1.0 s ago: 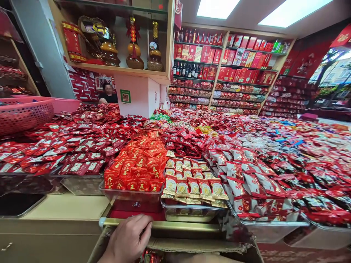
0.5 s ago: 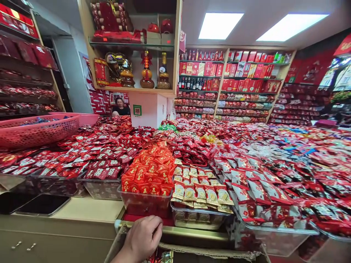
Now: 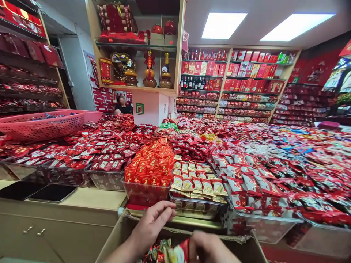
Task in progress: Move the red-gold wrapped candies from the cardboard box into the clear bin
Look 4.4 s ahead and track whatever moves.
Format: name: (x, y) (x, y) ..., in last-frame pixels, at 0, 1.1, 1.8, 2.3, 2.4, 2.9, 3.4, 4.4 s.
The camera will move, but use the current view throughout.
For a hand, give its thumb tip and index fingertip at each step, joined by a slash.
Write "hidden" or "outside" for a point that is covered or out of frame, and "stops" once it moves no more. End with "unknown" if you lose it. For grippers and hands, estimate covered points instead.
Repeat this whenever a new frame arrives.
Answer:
red-gold wrapped candy: hidden (200, 181) (204, 181) (188, 158) (188, 158) (186, 164) stops
left hand: (170, 207)/(176, 206) (194, 176)/(199, 174) (188, 190)/(188, 182) (173, 202)/(177, 197) (172, 202)/(176, 196) (173, 203)/(176, 197) (172, 204)/(176, 198) (171, 208)/(176, 200)

